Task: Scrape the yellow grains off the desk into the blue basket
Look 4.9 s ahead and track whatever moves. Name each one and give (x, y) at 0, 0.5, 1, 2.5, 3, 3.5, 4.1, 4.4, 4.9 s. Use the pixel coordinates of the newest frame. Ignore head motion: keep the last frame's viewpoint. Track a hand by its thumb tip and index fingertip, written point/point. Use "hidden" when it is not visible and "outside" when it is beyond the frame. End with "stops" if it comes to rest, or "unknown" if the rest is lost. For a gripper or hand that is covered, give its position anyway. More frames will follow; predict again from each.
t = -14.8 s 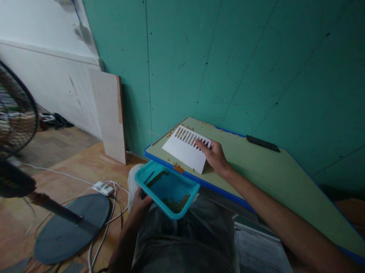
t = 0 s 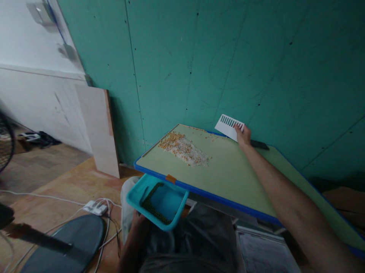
white slotted plastic scraper: (229, 127) (228, 128) (225, 129) (217, 134) (204, 139) (199, 140) (199, 140) (200, 141) (200, 146)
blue plastic basket: (158, 201) (158, 201) (157, 201) (167, 208) (172, 208) stops
right hand: (235, 124)/(236, 128) (230, 126)/(234, 127) (228, 128)/(231, 130) (220, 133)/(224, 132) (208, 140)/(212, 138) (206, 142)/(208, 141) (208, 141)/(209, 139) (209, 141)/(210, 140) (210, 145)/(211, 145)

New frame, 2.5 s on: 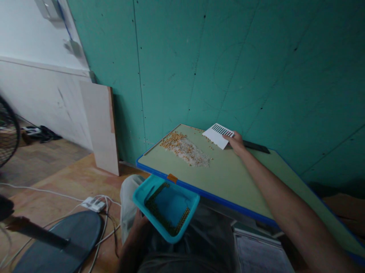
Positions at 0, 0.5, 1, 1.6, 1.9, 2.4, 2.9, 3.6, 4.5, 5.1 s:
white slotted plastic scraper: (218, 136) (205, 140) (201, 141) (201, 141) (201, 141) (201, 147) (192, 154) (192, 151) (178, 158) (184, 157)
blue plastic basket: (167, 207) (171, 207) (173, 208) (174, 208) (174, 209) (174, 208) (174, 207) (169, 207) (176, 208) (175, 209)
left hand: (156, 202)/(156, 189) (158, 213)/(157, 199) (160, 214)/(159, 197) (160, 212)/(158, 195) (159, 211)/(158, 191) (158, 210)/(158, 191) (159, 210)/(159, 195) (156, 208)/(152, 186) (159, 211)/(158, 190) (160, 212)/(161, 196)
right hand: (221, 135)/(226, 133) (210, 141)/(214, 139) (207, 143)/(209, 142) (209, 142)/(210, 141) (210, 142)/(211, 141) (212, 146)/(212, 146) (202, 150)/(204, 151) (202, 148)/(204, 148) (191, 155)/(193, 154) (192, 152)/(196, 152)

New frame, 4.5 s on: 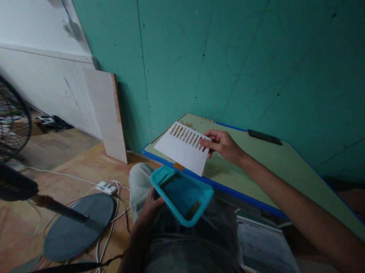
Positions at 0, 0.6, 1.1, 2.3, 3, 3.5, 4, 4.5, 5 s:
white slotted plastic scraper: (184, 147) (190, 146) (207, 132) (228, 118) (204, 114) (203, 114) (196, 118) (194, 118) (193, 122)
right hand: (199, 143)/(200, 143) (199, 141)/(203, 141) (215, 125)/(216, 127) (237, 119)/(235, 119) (211, 112)/(209, 112) (210, 113)/(208, 114) (204, 111)/(203, 114) (199, 110)/(200, 112) (199, 114)/(199, 115)

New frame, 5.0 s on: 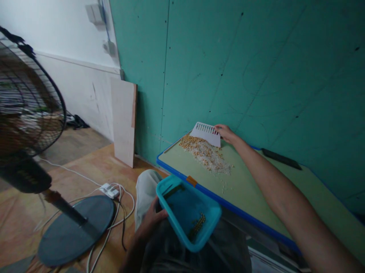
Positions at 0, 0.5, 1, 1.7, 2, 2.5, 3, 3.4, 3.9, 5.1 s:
blue plastic basket: (188, 212) (182, 209) (183, 210) (183, 210) (174, 204) (159, 196) (157, 192) (159, 192) stops
left hand: (168, 209)/(169, 189) (159, 207)/(162, 186) (161, 207)/(163, 186) (161, 208)/(163, 188) (154, 205)/(156, 186) (141, 201)/(143, 185) (139, 200)/(140, 184) (141, 198)/(143, 184) stops
right hand: (212, 128)/(212, 129) (214, 127)/(215, 130) (214, 126)/(213, 128) (219, 123)/(218, 127) (221, 126)/(218, 127) (216, 123)/(214, 125) (217, 122)/(216, 124) (215, 127)/(213, 128) stops

